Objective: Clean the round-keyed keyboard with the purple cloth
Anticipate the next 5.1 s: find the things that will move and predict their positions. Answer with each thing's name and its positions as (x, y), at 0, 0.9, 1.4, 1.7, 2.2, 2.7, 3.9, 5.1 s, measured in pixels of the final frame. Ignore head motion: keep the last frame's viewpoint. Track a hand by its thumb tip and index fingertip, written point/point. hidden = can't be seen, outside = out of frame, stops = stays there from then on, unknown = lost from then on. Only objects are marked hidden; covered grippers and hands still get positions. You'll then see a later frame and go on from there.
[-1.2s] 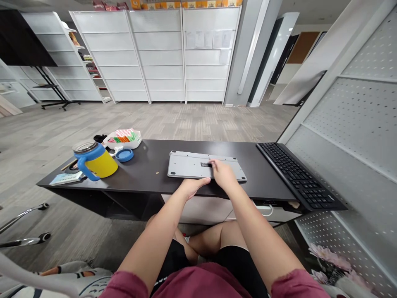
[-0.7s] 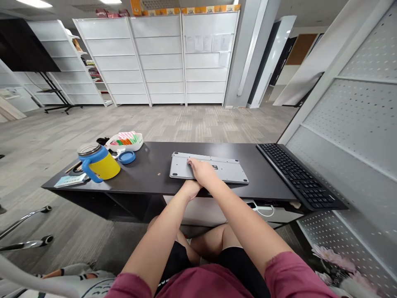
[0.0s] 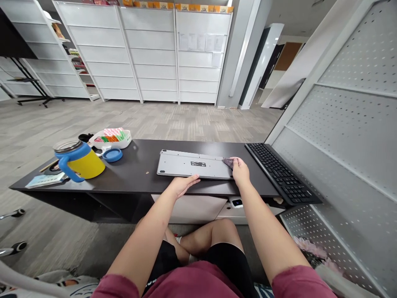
round-keyed keyboard: (198, 166) (160, 156) (128, 127) (173, 144) (180, 162) (185, 165) (184, 165) (190, 162)
left hand: (198, 174)/(197, 172) (153, 162)/(152, 158) (145, 148)/(135, 146) (172, 152)/(171, 141) (193, 167)/(196, 160) (205, 176)/(204, 168) (170, 178)/(158, 161) (173, 174)/(163, 158)
right hand: (234, 158)/(228, 160) (235, 156)/(229, 158) (234, 157)/(228, 159) (237, 156)/(230, 159) (241, 154)/(236, 156) (242, 154)/(236, 156) unknown

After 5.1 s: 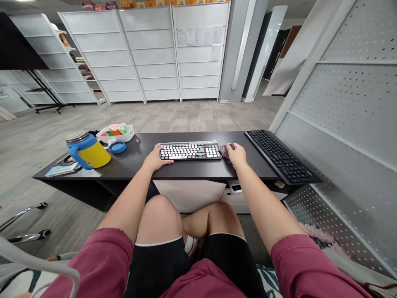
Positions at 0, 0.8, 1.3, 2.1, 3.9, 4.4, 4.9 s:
round-keyed keyboard: (189, 151) (198, 149) stops
purple cloth: (225, 151) (227, 143) (236, 140) (232, 142) hidden (231, 142) (230, 142)
left hand: (173, 162)/(164, 148) (170, 140)/(168, 142) (168, 137)/(167, 138) (171, 140)/(169, 140) stops
right hand: (227, 144)/(226, 148) (224, 139)/(226, 140) (239, 135)/(240, 135) (232, 137)/(231, 138) unknown

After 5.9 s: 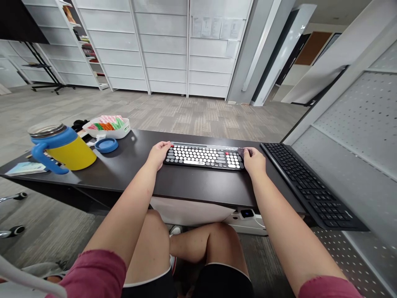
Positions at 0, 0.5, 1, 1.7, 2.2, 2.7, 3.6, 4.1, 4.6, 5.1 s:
purple cloth: (243, 153) (233, 156) (225, 156) (249, 154) (236, 156) (227, 159) (257, 152) (232, 156) (232, 160) (253, 154)
right hand: (245, 151)/(243, 150) (233, 155)/(231, 153) (225, 157)/(222, 155) (254, 148)/(252, 146) (235, 154)/(233, 152) (229, 158)/(225, 156) (264, 146)/(259, 144) (233, 157)/(228, 153) (230, 159)/(227, 162) (256, 145)/(253, 147)

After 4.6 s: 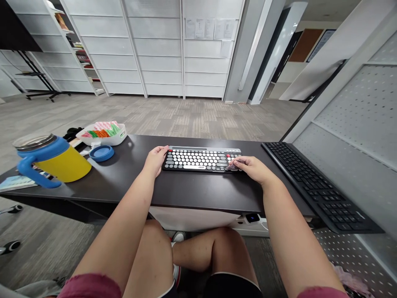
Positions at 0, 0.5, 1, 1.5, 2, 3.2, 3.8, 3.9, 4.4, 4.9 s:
purple cloth: (234, 163) (255, 156) (246, 155) (226, 158) (224, 162) (248, 159) (229, 166) (230, 167) (237, 166) (238, 164)
right hand: (233, 162)/(229, 165) (258, 146)/(255, 147) (246, 155)/(242, 152) (227, 161)/(221, 155) (222, 167)/(217, 161) (256, 155)/(252, 153) (229, 167)/(225, 163) (229, 166)/(225, 164) (232, 163)/(228, 162) (232, 163)/(228, 162)

